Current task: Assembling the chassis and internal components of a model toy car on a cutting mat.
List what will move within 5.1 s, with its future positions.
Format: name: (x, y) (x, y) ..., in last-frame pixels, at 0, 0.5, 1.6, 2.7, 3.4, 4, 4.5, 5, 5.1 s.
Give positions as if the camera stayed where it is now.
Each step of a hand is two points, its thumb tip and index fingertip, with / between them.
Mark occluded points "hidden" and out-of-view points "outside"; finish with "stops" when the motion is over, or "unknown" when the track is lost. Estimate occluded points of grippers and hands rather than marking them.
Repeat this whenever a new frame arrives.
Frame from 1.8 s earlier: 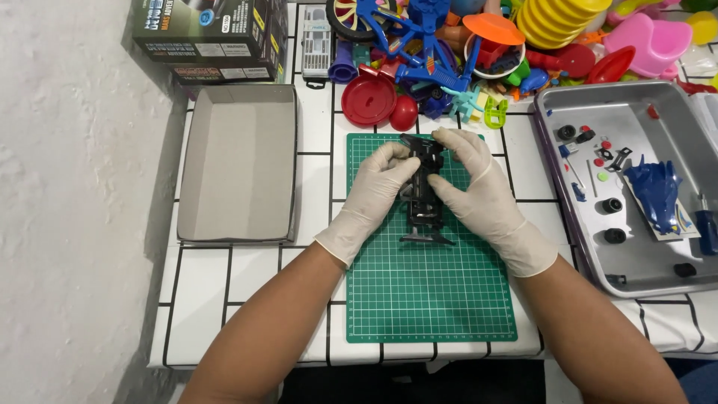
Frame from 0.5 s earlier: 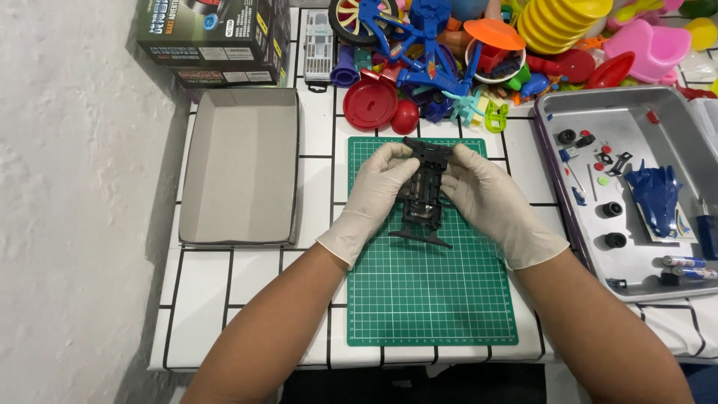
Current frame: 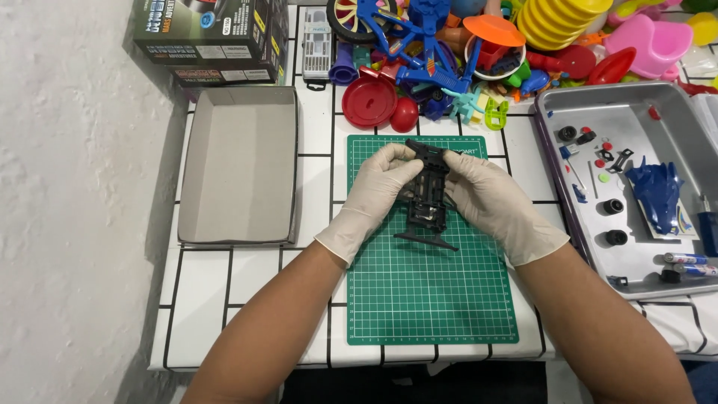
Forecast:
black toy car chassis: (427, 194) (430, 195) (425, 187) (420, 176) (417, 171) stops
left hand: (428, 163)/(419, 156) (429, 166)/(420, 158) (423, 159)/(417, 148) (416, 147)/(416, 138) (406, 145)/(406, 142) (403, 144)/(405, 143) stops
right hand: (444, 152)/(430, 151) (443, 152)/(430, 154) (442, 170)/(449, 123) (440, 166)/(441, 148) (435, 195)/(416, 188) stops

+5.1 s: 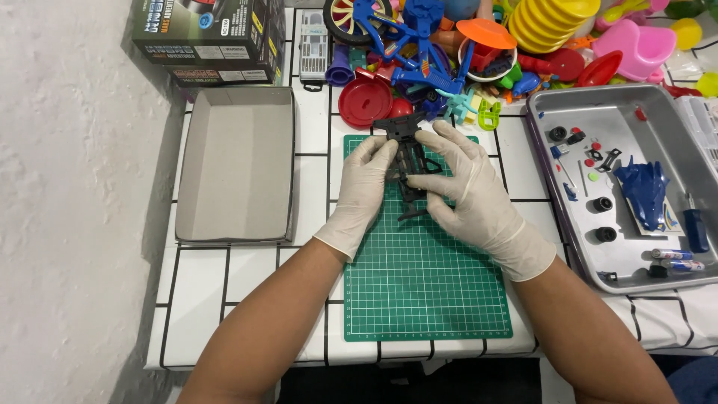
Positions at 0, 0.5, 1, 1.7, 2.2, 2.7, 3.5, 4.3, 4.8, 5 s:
black toy car chassis: (411, 167) (412, 168) (415, 169) (416, 168) (416, 171) (418, 173) (418, 173) (386, 175) (386, 184) (385, 184)
small silver motor with blue cap: (559, 150) (559, 150) (559, 150) (559, 150) (559, 150) (559, 150) (573, 138) (461, 179) (455, 179) (451, 182)
left hand: (396, 141)/(396, 142) (401, 143)/(405, 138) (403, 143)/(404, 137) (404, 144)/(404, 138) (410, 142)/(408, 137) (413, 145)/(412, 138) (415, 146)/(412, 134) (382, 151)/(377, 142) (377, 160)/(369, 151) (376, 162)/(369, 153)
right hand: (433, 190)/(409, 181) (453, 177)/(427, 159) (478, 156)/(450, 151) (455, 167)/(437, 169) (481, 151)/(463, 148) (599, 115)/(592, 99) (572, 153)/(571, 131) (460, 186)/(454, 169) (457, 187)/(455, 162) (451, 194)/(450, 169)

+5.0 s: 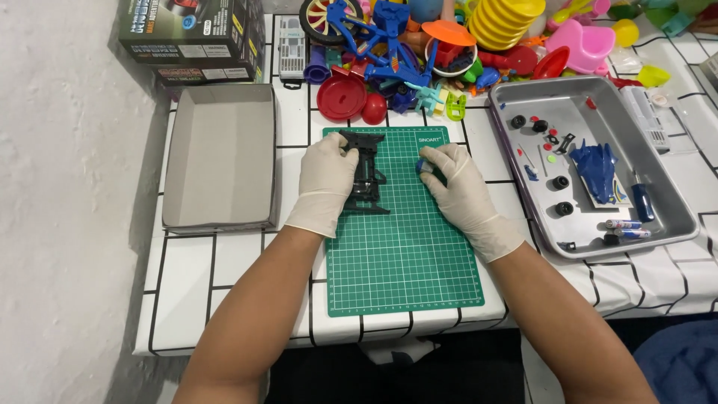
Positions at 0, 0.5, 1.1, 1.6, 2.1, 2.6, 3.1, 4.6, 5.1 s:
black toy car chassis: (363, 173) (367, 174) (363, 158) stops
small silver motor with blue cap: (423, 166) (422, 171) (423, 172) (423, 172) (423, 172) (421, 173) (427, 166) (425, 183) (425, 182)
left hand: (353, 151)/(346, 144) (354, 153)/(343, 143) (405, 160)/(405, 136) (402, 158)/(402, 141) (398, 154)/(394, 146) (399, 150)/(393, 145) (425, 176)/(421, 159) (422, 191)/(417, 174) (424, 193)/(428, 166)
right hand: (423, 177)/(421, 154) (423, 181)/(419, 161) (545, 165)/(535, 157) (540, 159)/(528, 154) (419, 196)/(412, 189) (421, 182)/(419, 165) (419, 181)/(427, 163) (426, 194)/(424, 178) (428, 189)/(425, 178)

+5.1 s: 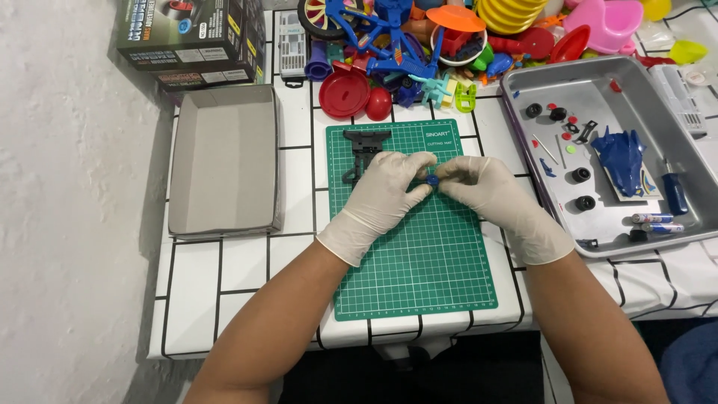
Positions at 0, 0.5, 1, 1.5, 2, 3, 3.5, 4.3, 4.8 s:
small silver motor with blue cap: (433, 180) (430, 182) (426, 183) (426, 183) (426, 183) (432, 182) (396, 137) (391, 175) (401, 174)
left hand: (432, 191)/(435, 163) (431, 194)/(437, 161) (429, 195)/(438, 156) (426, 196)/(436, 161) (428, 194)/(436, 160) (427, 196)/(438, 156) (391, 134)/(396, 116) (402, 172)/(395, 149) (394, 172)/(390, 136)
right hand: (435, 188)/(433, 176) (427, 183)/(434, 179) (423, 182)/(432, 180) (425, 185)/(432, 184) (423, 187)/(430, 186) (437, 165)/(435, 175) (448, 115)/(433, 107) (395, 189)/(397, 152) (395, 185)/(407, 161)

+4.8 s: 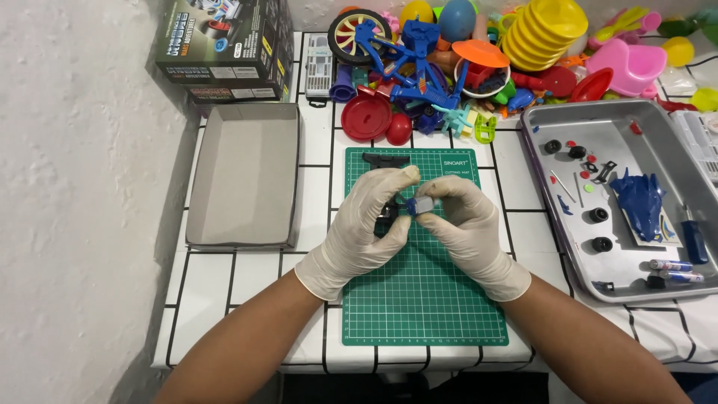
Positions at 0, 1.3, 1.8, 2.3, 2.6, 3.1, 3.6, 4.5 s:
small silver motor with blue cap: (418, 205) (420, 200) (420, 185) (403, 201) (396, 208) (390, 211) stops
left hand: (414, 207)/(414, 173) (415, 204)/(420, 178) (361, 172)/(367, 161) (367, 201)/(365, 195) (372, 207)/(372, 203) (376, 210)/(377, 200) (379, 214)/(379, 200) (385, 210)/(376, 204)
right hand: (413, 218)/(427, 194) (433, 194)/(427, 188) (427, 193)/(418, 174) (402, 214)/(400, 191) (400, 218)/(391, 197) (398, 218)/(388, 203) stops

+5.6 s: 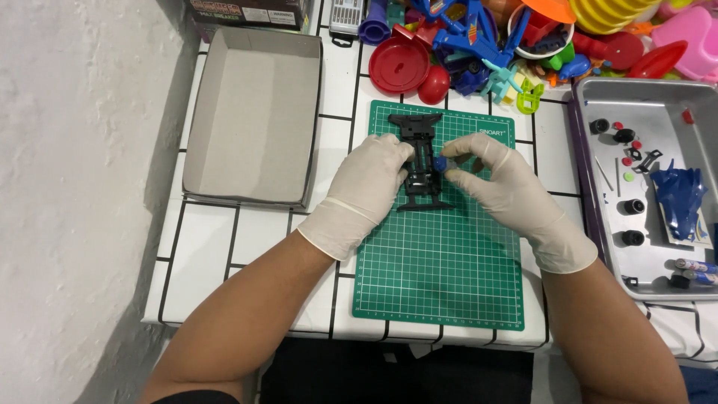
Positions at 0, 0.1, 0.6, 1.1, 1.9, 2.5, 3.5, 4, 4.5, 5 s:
small silver motor with blue cap: (443, 164) (445, 166) (441, 178) (440, 180) (428, 191) (432, 190) (428, 173) (422, 175) stops
left hand: (413, 168)/(404, 163) (415, 161)/(406, 159) (421, 163)/(406, 162) (422, 161)/(403, 162) (413, 160)/(406, 168) (415, 166)/(408, 167) (417, 166)/(410, 171) (416, 165)/(405, 176) (415, 153)/(405, 171) (414, 148)/(405, 166)
right hand: (447, 176)/(442, 154) (449, 179)/(442, 157) (446, 190)/(436, 168) (444, 191)/(433, 169) (428, 203)/(420, 184) (432, 201)/(425, 183) (431, 179)/(429, 161) (429, 185)/(428, 171) stops

